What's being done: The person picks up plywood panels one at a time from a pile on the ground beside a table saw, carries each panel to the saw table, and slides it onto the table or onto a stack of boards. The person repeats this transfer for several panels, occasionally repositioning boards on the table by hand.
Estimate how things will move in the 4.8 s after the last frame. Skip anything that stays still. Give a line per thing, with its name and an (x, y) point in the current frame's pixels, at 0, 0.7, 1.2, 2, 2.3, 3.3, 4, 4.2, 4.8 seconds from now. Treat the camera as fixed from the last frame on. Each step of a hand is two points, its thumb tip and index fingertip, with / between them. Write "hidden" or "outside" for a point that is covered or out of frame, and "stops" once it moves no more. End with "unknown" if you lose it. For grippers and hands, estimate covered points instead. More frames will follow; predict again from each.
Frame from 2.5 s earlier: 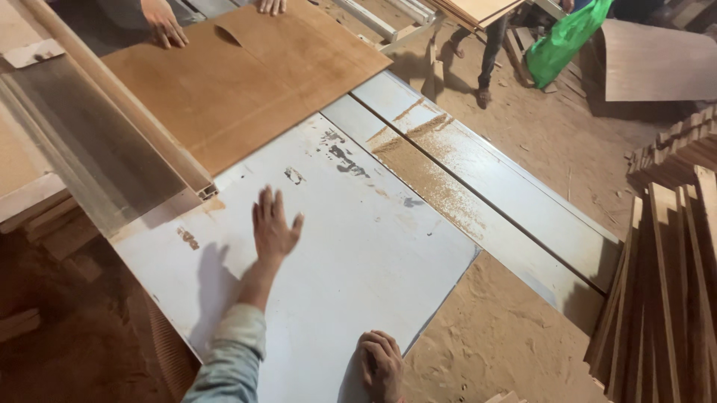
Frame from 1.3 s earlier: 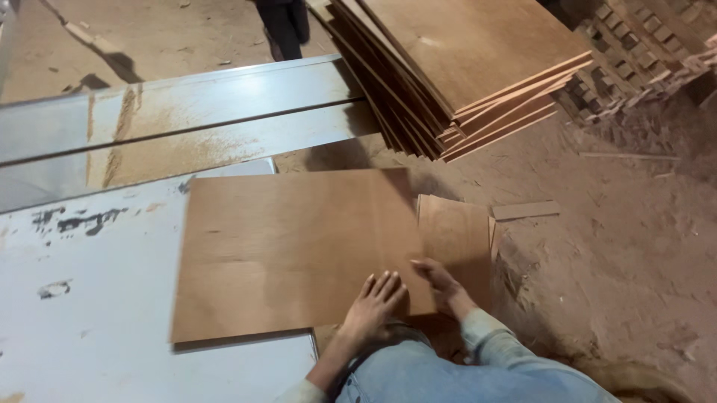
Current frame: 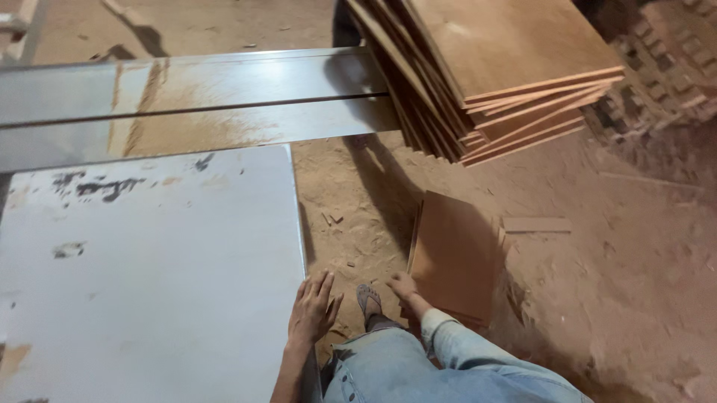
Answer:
brown plywood panel: hidden hidden outside (49, 247) (235, 243) (410, 242) (468, 281) (502, 273) (445, 241)
left hand: (343, 289)/(332, 264) (232, 280)/(204, 279) (173, 284)/(141, 290) (186, 256)/(127, 252) (355, 301)/(334, 258) (392, 309)/(412, 281) (424, 316)/(430, 300) (400, 301)/(407, 274) (296, 299)/(280, 279)
right hand: (375, 279)/(382, 270) (237, 293)/(222, 286) (215, 289)/(202, 286) (264, 267)/(264, 235) (330, 239)/(327, 238) (488, 319)/(479, 307) (499, 302)/(500, 297) (497, 289)/(496, 284) (359, 250)/(363, 240)

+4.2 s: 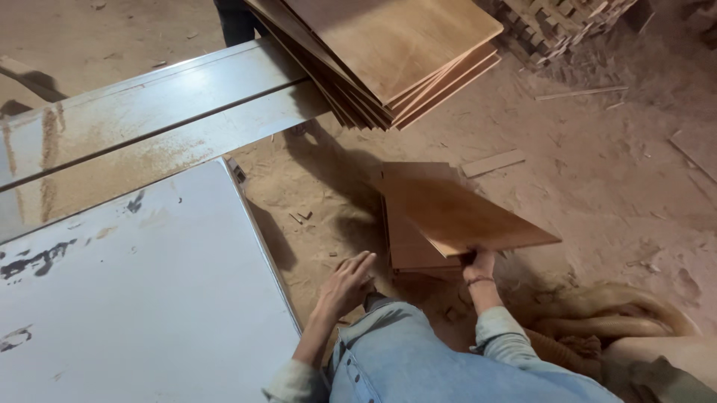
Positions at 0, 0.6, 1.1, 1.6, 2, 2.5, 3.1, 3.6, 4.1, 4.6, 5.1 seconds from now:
brown plywood panel: (465, 218) (407, 205) stops
left hand: (378, 274)/(377, 247) (276, 304)/(255, 290) (243, 313)/(234, 307) (240, 310)/(230, 305) (236, 309)/(229, 306) (224, 305)/(215, 304) (218, 307)/(207, 305) (212, 304)/(200, 302) (199, 302)/(183, 295) outside (18, 333)/outside
right hand: (465, 234)/(463, 230) (327, 238)/(329, 227) (234, 324)/(216, 309) (241, 323)/(223, 311) (244, 324)/(224, 313) (231, 321)/(211, 313) (215, 322)/(189, 317) (216, 316)/(190, 311) (210, 315)/(182, 311) (196, 313)/(174, 312) (204, 320)/(183, 321)

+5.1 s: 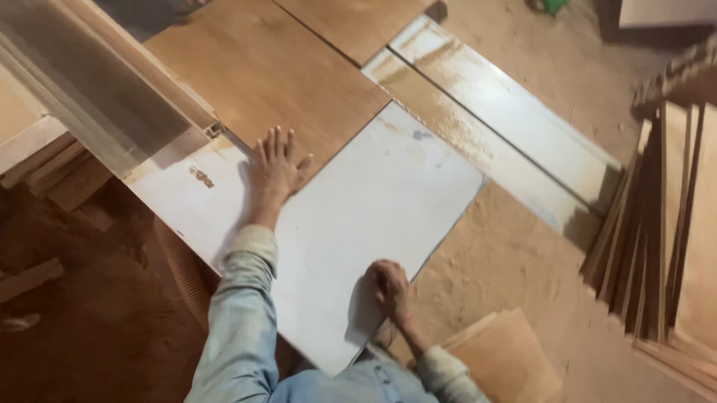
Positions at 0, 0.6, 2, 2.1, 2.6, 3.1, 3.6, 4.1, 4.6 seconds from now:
brown plywood panel: (269, 84) (452, 277) outside stops
brown plywood panel: hidden hidden hidden hidden hidden hidden (162, 27) (236, 38) (382, 184)
left hand: (321, 144)/(290, 107) outside/(487, 390) (439, 367)/(442, 341) (442, 368)/(447, 340) (399, 302)/(389, 268) (368, 281)/(354, 256) (358, 229)/(342, 208) (302, 97)/(267, 62) (439, 293)/(429, 246)
right hand: (369, 268)/(365, 253) (497, 346)/(488, 344) outside (472, 386)/(476, 376) (381, 296)/(391, 271) (369, 277)/(370, 264) (370, 261)/(369, 251) (370, 246)/(368, 239) (450, 270)/(460, 258)

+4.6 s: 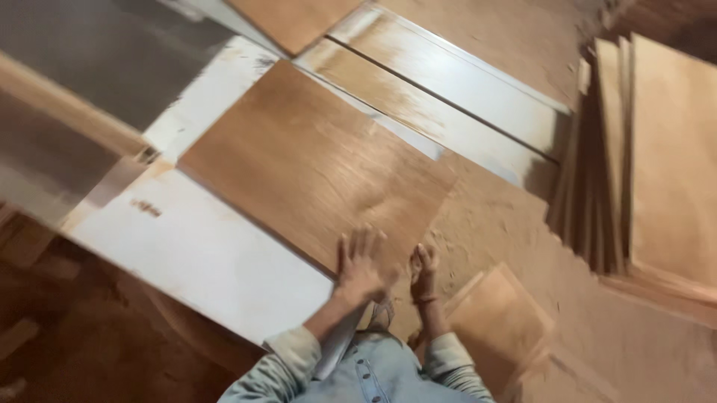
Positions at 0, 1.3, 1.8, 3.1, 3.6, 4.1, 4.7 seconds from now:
brown plywood panel: (317, 174) outside (482, 316) stops
brown plywood panel: hidden hidden hidden (69, 75) (69, 75) (268, 128) (411, 239)
left hand: (403, 264)/(386, 222) (395, 317)/(399, 296) (405, 315)/(408, 296) (378, 255)/(365, 234) (332, 202)/(312, 174) (328, 180)/(304, 146) (423, 323)/(428, 288)
right hand: (409, 240)/(417, 227) outside (455, 341)/(445, 337) (341, 255)/(348, 236) (346, 251)/(342, 242) (372, 234)/(395, 210) (468, 307)/(463, 309)

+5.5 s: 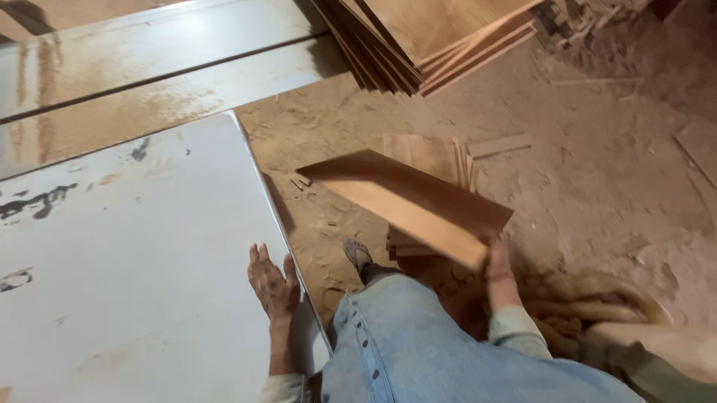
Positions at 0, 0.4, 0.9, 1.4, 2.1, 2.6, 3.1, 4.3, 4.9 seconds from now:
brown plywood panel: (412, 204) (494, 225) (464, 195) (361, 169) stops
left hand: (289, 250)/(260, 238) (294, 254)/(272, 242) (301, 257)/(283, 245) (303, 256)/(283, 242) (282, 245)/(269, 233) (265, 235)/(255, 229) (248, 262)/(242, 254) (271, 238)/(250, 231) (31, 260)/outside
right hand: (479, 221)/(473, 217) (492, 208)/(491, 209) (457, 244)/(453, 242) (360, 235)/(361, 224) (259, 241)/(237, 238) (231, 242)/(207, 241) (219, 264)/(192, 260) (238, 217)/(225, 223) (220, 227)/(207, 236)

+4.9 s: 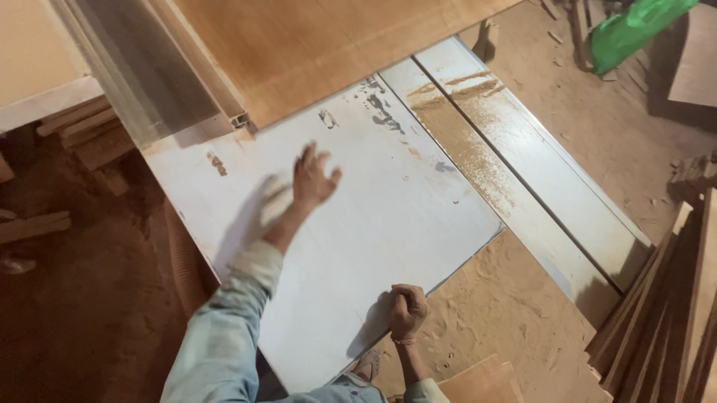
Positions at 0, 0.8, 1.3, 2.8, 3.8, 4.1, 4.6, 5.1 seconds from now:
brown plywood panel: (286, 50) (410, 283) outside (462, 393) stops
brown plywood panel: hidden hidden hidden hidden (199, 13) (199, 13) (309, 88) (403, 281)
left hand: (350, 158)/(334, 137) outside outside (374, 344)/(381, 320) (338, 272)/(335, 258) (339, 228)/(334, 210) (359, 177)/(339, 139) outside
right hand: (403, 281)/(394, 274) (453, 377)/(449, 383) outside (382, 308)/(388, 299) (367, 280)/(366, 271) (370, 277)/(371, 268) (378, 280)/(381, 268) (454, 381)/(447, 377)

